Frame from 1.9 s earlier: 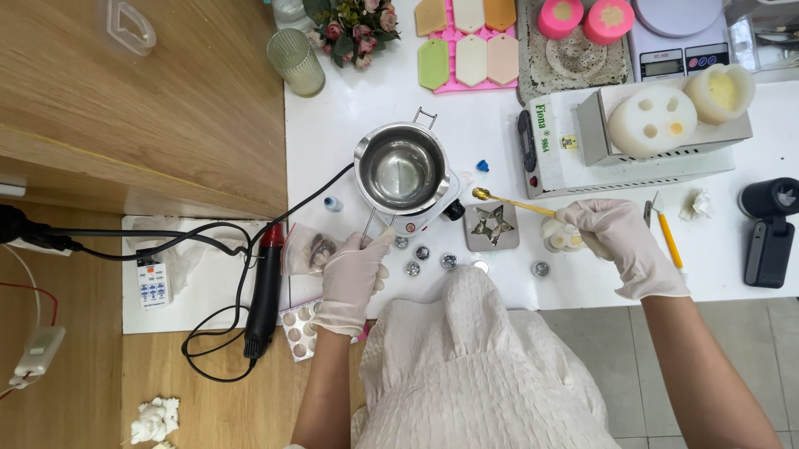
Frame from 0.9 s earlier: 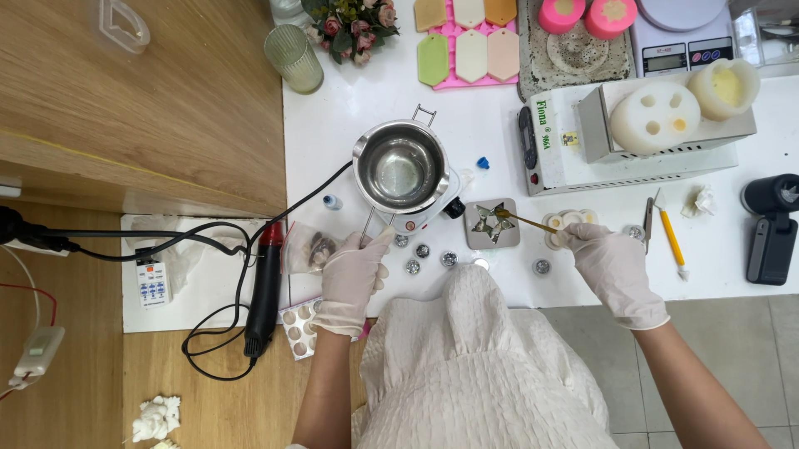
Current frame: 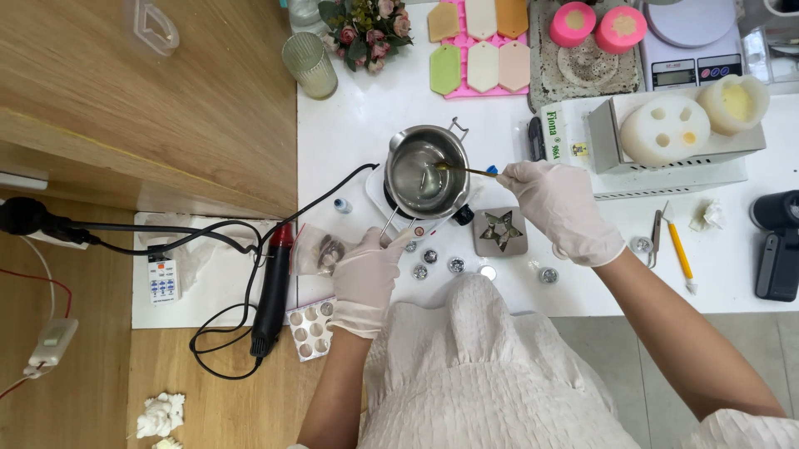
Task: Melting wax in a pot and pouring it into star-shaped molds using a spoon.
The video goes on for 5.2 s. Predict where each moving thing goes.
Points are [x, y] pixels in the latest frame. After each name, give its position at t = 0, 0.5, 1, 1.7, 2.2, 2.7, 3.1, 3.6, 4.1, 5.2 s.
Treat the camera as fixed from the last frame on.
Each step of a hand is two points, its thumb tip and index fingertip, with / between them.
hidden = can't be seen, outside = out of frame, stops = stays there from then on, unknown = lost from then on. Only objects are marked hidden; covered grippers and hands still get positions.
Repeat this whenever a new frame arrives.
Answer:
long gold spoon: [472, 171] [460, 192] [528, 204] [536, 226] [532, 226] [468, 173] [466, 188] [465, 182] [471, 176] [467, 188]
left hand: [391, 259]/[409, 233] [413, 236]/[388, 246] [403, 233]/[388, 255] [398, 235]/[389, 256] [398, 235]/[388, 256] [397, 248]/[389, 244] [412, 236]/[389, 245] stops
right hand: [501, 179]/[506, 180] [499, 192]/[497, 207] [576, 214]/[572, 224] [574, 241]/[580, 234] [562, 245]/[562, 242] [502, 183]/[506, 184] [506, 188]/[504, 197] [499, 181]/[501, 194] [507, 176]/[509, 185] [507, 189]/[505, 191]

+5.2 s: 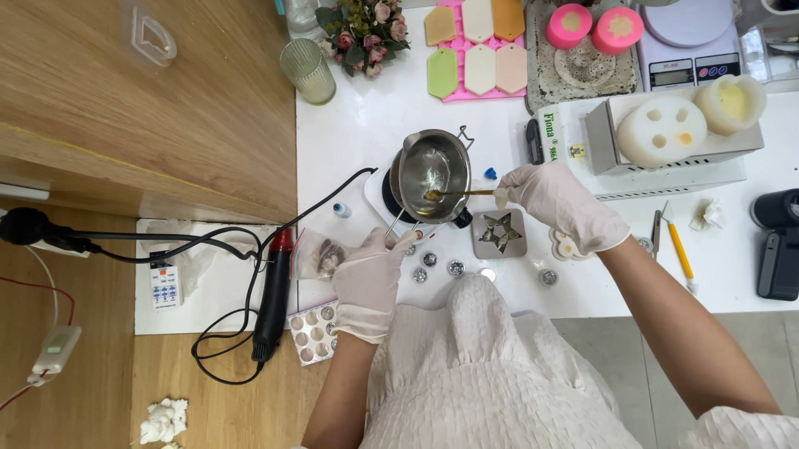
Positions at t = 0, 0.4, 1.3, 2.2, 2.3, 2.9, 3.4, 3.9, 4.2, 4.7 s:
steel melting pot: [433, 176] [431, 177] [431, 176] [433, 178] [436, 175] [440, 178] [420, 176] [407, 174] stops
long gold spoon: [466, 193] [464, 188] [464, 190] [471, 175] [477, 160] [465, 203] [498, 198] [531, 225] [529, 231] [525, 234]
left hand: [411, 242]/[387, 250] [412, 243]/[388, 249] [411, 241]/[388, 251] [401, 250]/[403, 240] [392, 253]/[412, 234] [418, 239]/[395, 250] [401, 250]/[398, 252] [395, 239]/[390, 256] stops
right hand: [506, 194]/[504, 196] [504, 189]/[504, 193] [504, 198]/[502, 193] [505, 193]/[506, 185] [509, 178]/[513, 176] [502, 209]/[500, 228] [540, 210]/[530, 228] [573, 236]/[565, 245] [564, 244]/[559, 248] [557, 252]/[554, 246]

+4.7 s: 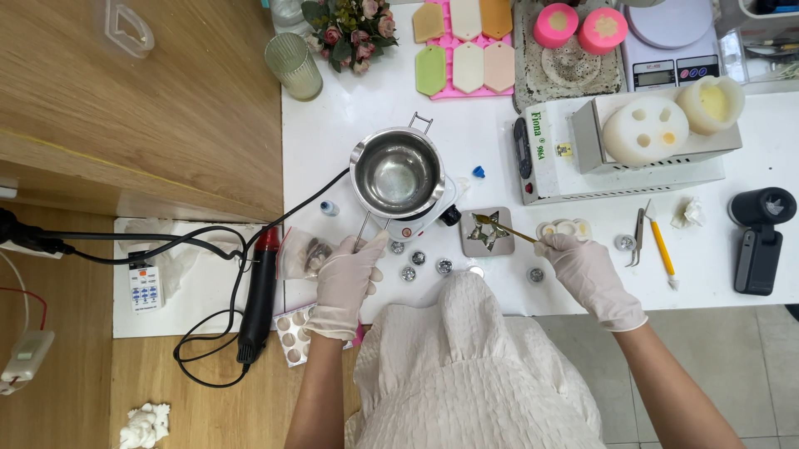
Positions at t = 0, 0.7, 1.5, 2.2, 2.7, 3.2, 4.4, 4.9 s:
steel melting pot: [396, 173] [403, 174] [425, 179] [398, 174] [399, 174] [400, 174] [425, 175] [407, 170]
long gold spoon: [511, 231] [496, 199] [448, 202] [515, 215] [515, 228] [512, 230] [453, 195] [489, 205]
right hand: [542, 249]/[539, 243] [538, 228]/[536, 223] [489, 206]/[484, 220] [561, 225]/[556, 231] [553, 238]/[545, 234] [540, 249]/[540, 236] [495, 196]/[490, 209] [538, 213]/[535, 223]

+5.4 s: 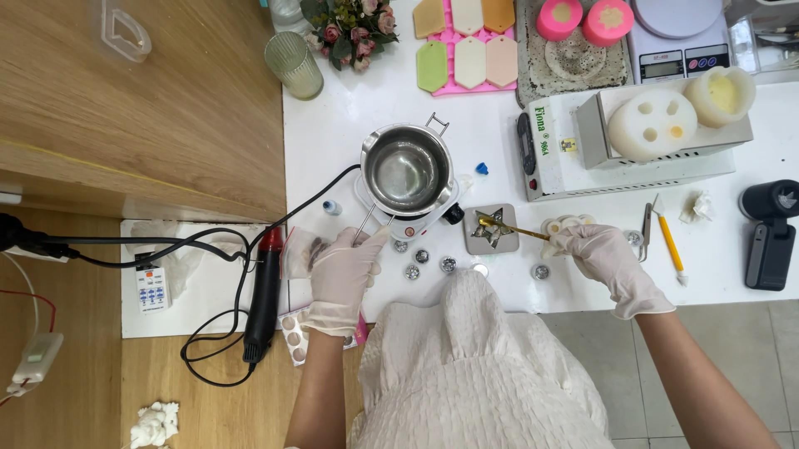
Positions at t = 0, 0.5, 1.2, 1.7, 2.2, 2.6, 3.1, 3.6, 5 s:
steel melting pot: [407, 171] [407, 172] [409, 171] [419, 170] [424, 172] [412, 170] [406, 170] [405, 171] [425, 174]
long gold spoon: [517, 229] [518, 233] [515, 226] [462, 171] [452, 196] [481, 201] [518, 223] [516, 226] [455, 195]
right hand: [556, 237]/[551, 242] [554, 245]/[552, 245] [548, 249]/[551, 245] [500, 186]/[500, 189] [492, 196]/[491, 208] [523, 207]/[519, 222] [558, 233]/[554, 238] [551, 238]/[548, 241] [495, 197]/[490, 209]

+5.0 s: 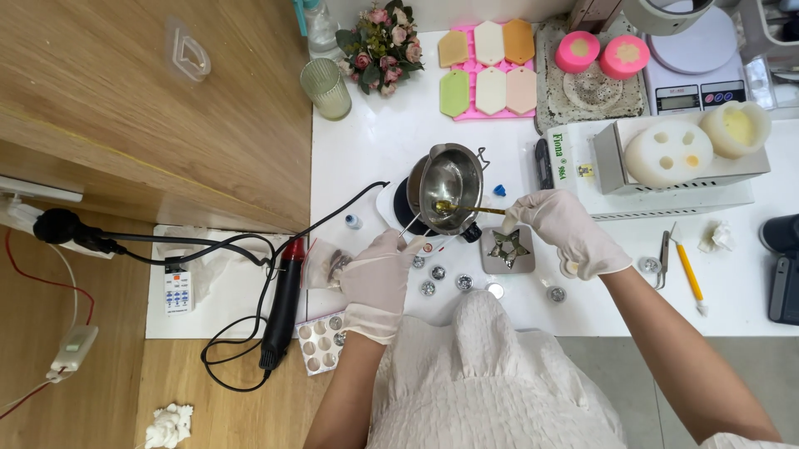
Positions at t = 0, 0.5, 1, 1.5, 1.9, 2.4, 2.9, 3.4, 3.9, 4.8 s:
steel melting pot: [448, 188] [432, 182] [427, 183] [426, 182] [428, 183] [448, 186] [453, 187] [419, 184] stops
long gold spoon: [476, 210] [509, 208] [539, 238] [533, 240] [540, 228] [494, 189] [472, 219] [528, 220] [550, 247] [544, 240]
left hand: [421, 243]/[398, 251] [410, 242]/[390, 257] [409, 240]/[396, 261] [407, 241]/[394, 262] [407, 241]/[392, 257] [419, 243]/[396, 250] [424, 242]/[400, 250] [405, 253]/[381, 255] [405, 248]/[380, 260] [406, 245]/[389, 265]
right hand: [516, 213]/[510, 224] [553, 219]/[544, 234] [580, 248]/[572, 253] [570, 254]/[568, 252] [582, 252]/[573, 246] [526, 206]/[527, 203] [511, 231]/[506, 246] [571, 234]/[563, 246] [590, 261]/[585, 266] [582, 272]/[585, 265]

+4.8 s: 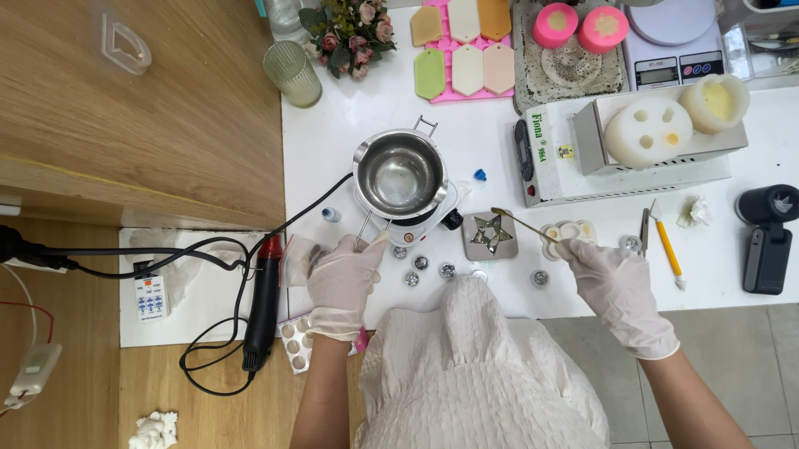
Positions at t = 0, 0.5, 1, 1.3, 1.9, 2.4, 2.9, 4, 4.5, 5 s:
steel melting pot: [399, 175] [419, 174] [420, 173] [410, 172] [399, 170] [400, 170] [401, 170] [423, 176] [395, 173] [394, 173]
long gold spoon: [527, 226] [462, 173] [449, 197] [485, 196] [538, 241] [536, 246] [535, 243] [450, 202] [513, 209] [516, 234]
left hand: [386, 238]/[370, 259] [397, 240]/[376, 242] [399, 244]/[377, 246] [382, 252]/[386, 236] [373, 264]/[388, 231] [392, 246]/[376, 251] [383, 255]/[380, 241] [394, 251]/[390, 243] [378, 237]/[372, 255] [378, 239]/[373, 254]
right hand: [565, 256]/[568, 249] [496, 190]/[500, 186] [487, 200]/[486, 218] [528, 202]/[520, 219] [579, 256]/[576, 261] [569, 271]/[570, 264] [569, 275]/[568, 262] [488, 204]/[485, 218] [563, 223]/[555, 234] [552, 245]/[550, 249]

